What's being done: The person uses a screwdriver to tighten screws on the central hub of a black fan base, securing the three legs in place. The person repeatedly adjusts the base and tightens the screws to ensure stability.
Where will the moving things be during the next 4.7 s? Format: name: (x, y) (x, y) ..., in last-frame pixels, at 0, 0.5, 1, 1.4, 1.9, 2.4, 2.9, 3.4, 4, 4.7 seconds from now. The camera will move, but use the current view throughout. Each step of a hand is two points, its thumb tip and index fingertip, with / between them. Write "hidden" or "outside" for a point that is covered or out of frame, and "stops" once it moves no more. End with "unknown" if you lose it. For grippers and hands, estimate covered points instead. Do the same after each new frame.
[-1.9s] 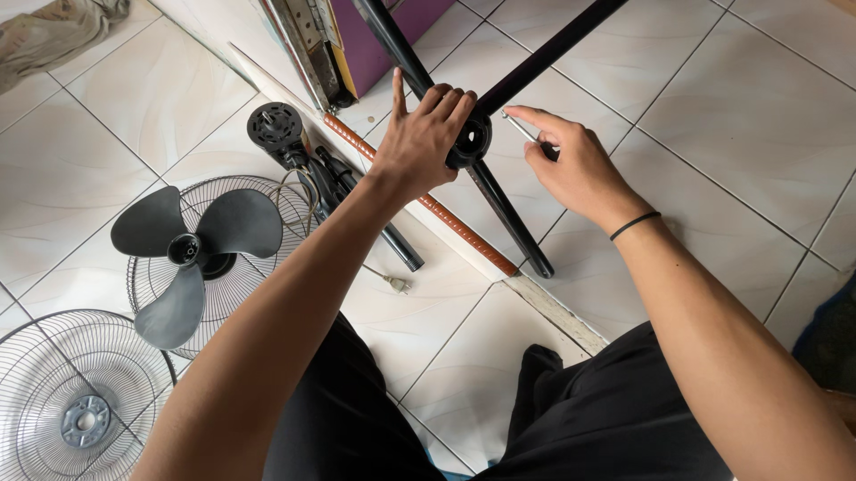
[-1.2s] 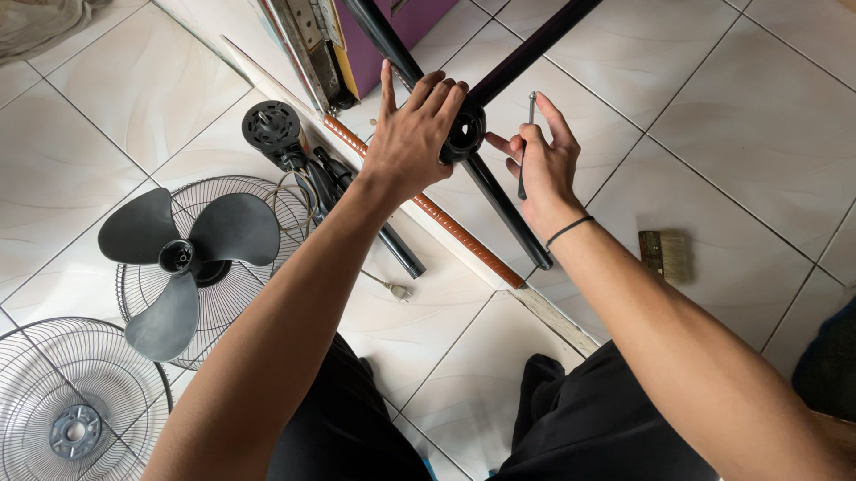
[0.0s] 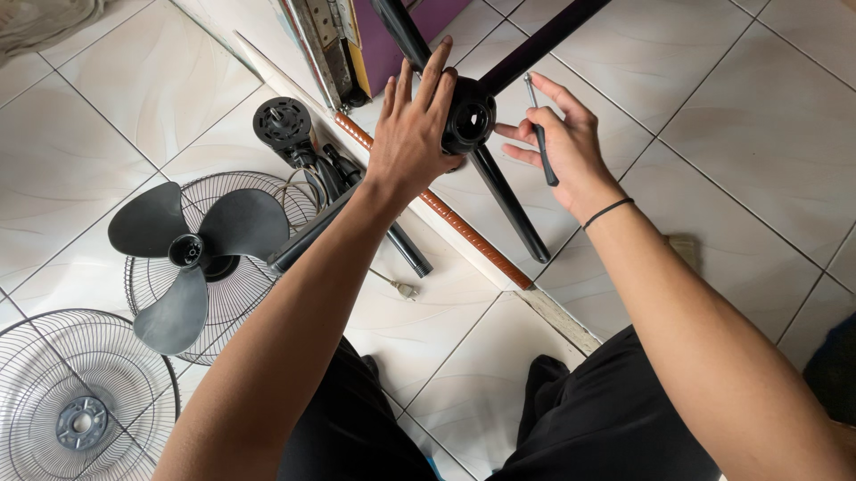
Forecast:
black-handled screwdriver: (540, 134) (550, 124) (540, 109) (536, 107) (531, 113) (513, 108) (526, 101) (535, 102) (546, 103) (520, 130)
small metal screw: (527, 77) (502, 106) (495, 105) (492, 105) hidden hidden hidden hidden hidden hidden
right hand: (532, 112)/(529, 73) (533, 126)/(506, 101) (530, 115)/(501, 101) (524, 115)/(498, 98) (520, 117)/(498, 103) (518, 112)/(517, 105) (523, 127)/(517, 96) (523, 116)/(539, 73) (529, 94)/(562, 104) (532, 112)/(512, 97)

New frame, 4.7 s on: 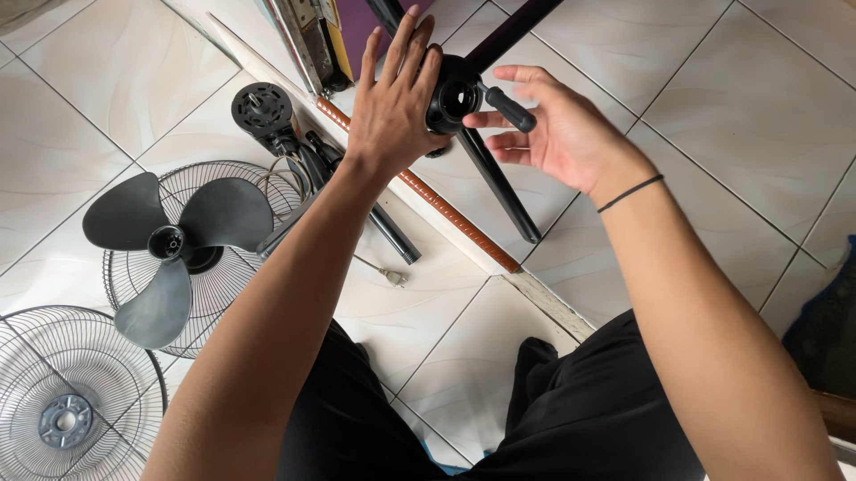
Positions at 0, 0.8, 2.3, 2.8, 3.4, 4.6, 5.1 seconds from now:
black-handled screwdriver: (506, 107) (532, 82) (531, 79) (530, 79) (529, 77) (526, 83) (539, 62)
right hand: (518, 88)/(497, 73) (518, 83)/(526, 79) (538, 55)/(561, 90) (525, 61)/(537, 72) (530, 67)/(543, 96) (510, 77)/(527, 84) (536, 44)/(544, 65)

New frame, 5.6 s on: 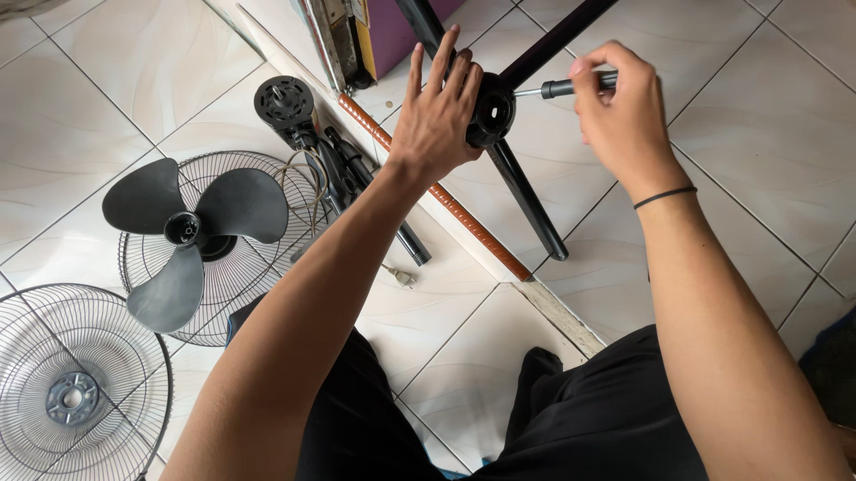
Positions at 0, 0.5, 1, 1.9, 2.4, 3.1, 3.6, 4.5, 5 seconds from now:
black cross-shaped fan base: (490, 110) (482, 88) stops
left hand: (479, 155)/(470, 60) (466, 139)/(460, 35) (467, 133)/(460, 35) (470, 132)/(467, 30) (466, 132)/(467, 23) (469, 136)/(472, 23) (470, 135)/(469, 32) stops
right hand: (576, 68)/(579, 81) (582, 53)/(583, 84) (569, 59)/(579, 78) (570, 69)/(575, 77) (573, 77)/(574, 62) (558, 64)/(564, 73) (556, 84)/(566, 51) (564, 68)/(575, 68) (554, 72)/(562, 69)

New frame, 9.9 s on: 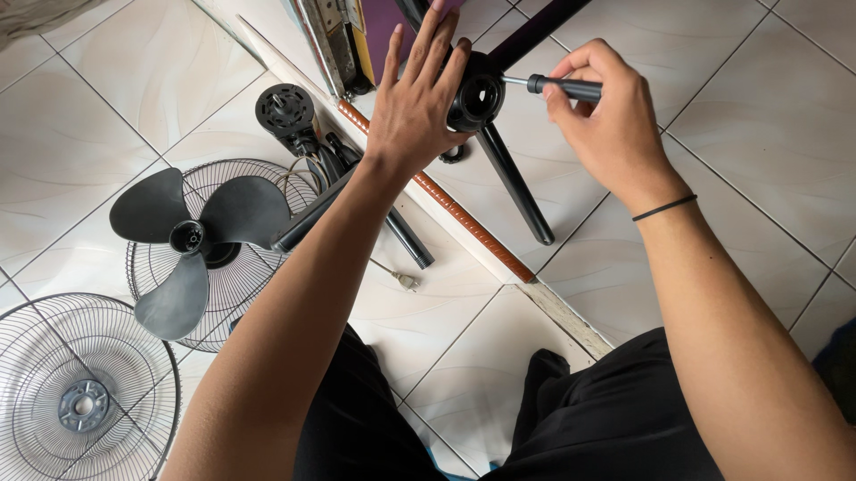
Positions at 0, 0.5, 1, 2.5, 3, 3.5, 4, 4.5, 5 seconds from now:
black cross-shaped fan base: (479, 94) (479, 94) (479, 96) (472, 99) (500, 132) (544, 166) (539, 173) (531, 171) (527, 175)
black-handled screwdriver: (552, 86) (554, 86) (552, 91) (521, 87) (576, 124) (609, 161) (593, 164) stops
left hand: (469, 135)/(460, 43) (470, 138)/(463, 44) (468, 137)/(463, 45) (467, 139)/(462, 49) (496, 170)/(485, 88) (533, 206)/(521, 130) (524, 212)/(515, 144) (518, 212)/(508, 144) (516, 215)/(504, 147)
right hand: (544, 86)/(559, 80) (552, 75)/(563, 83) (547, 79)/(558, 100) (522, 95)/(513, 85) (567, 138)/(579, 136) (595, 169)/(605, 173) (584, 174)/(593, 176) (579, 178)/(587, 178) (579, 176)/(585, 178)

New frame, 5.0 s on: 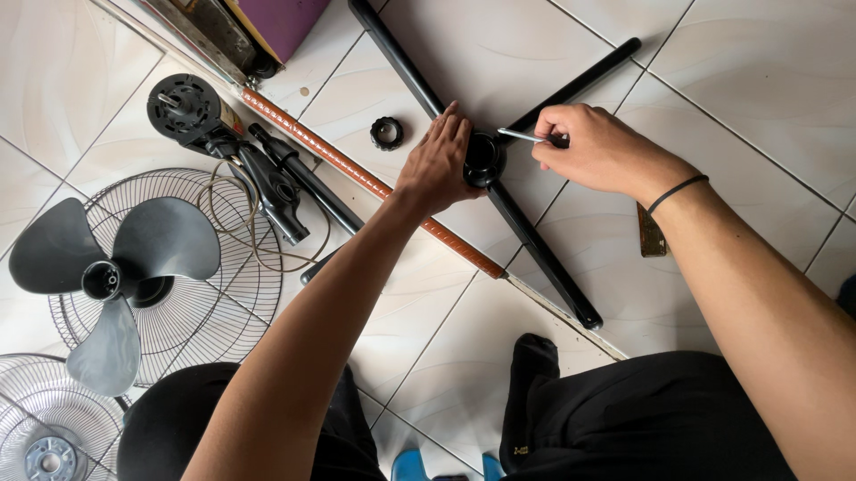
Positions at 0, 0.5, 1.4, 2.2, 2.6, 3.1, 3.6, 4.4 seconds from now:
black-handled screwdriver: (555, 140) (531, 131) (503, 145) (500, 148) (503, 148) (502, 150) (502, 149) (501, 114)
left hand: (484, 196)/(464, 118) (446, 148)/(441, 104) (392, 146)/(388, 128) (404, 136)/(397, 130) (401, 135)/(394, 130) (388, 139)/(390, 128) (396, 134)/(381, 123) (418, 42)/(423, 41)
right hand: (541, 154)/(551, 153) (509, 135)/(519, 137) (496, 146)/(474, 134) (496, 149)/(473, 137) (494, 144)/(473, 139) (501, 155)/(477, 141) (493, 157)/(476, 139) (485, 71)/(486, 90)

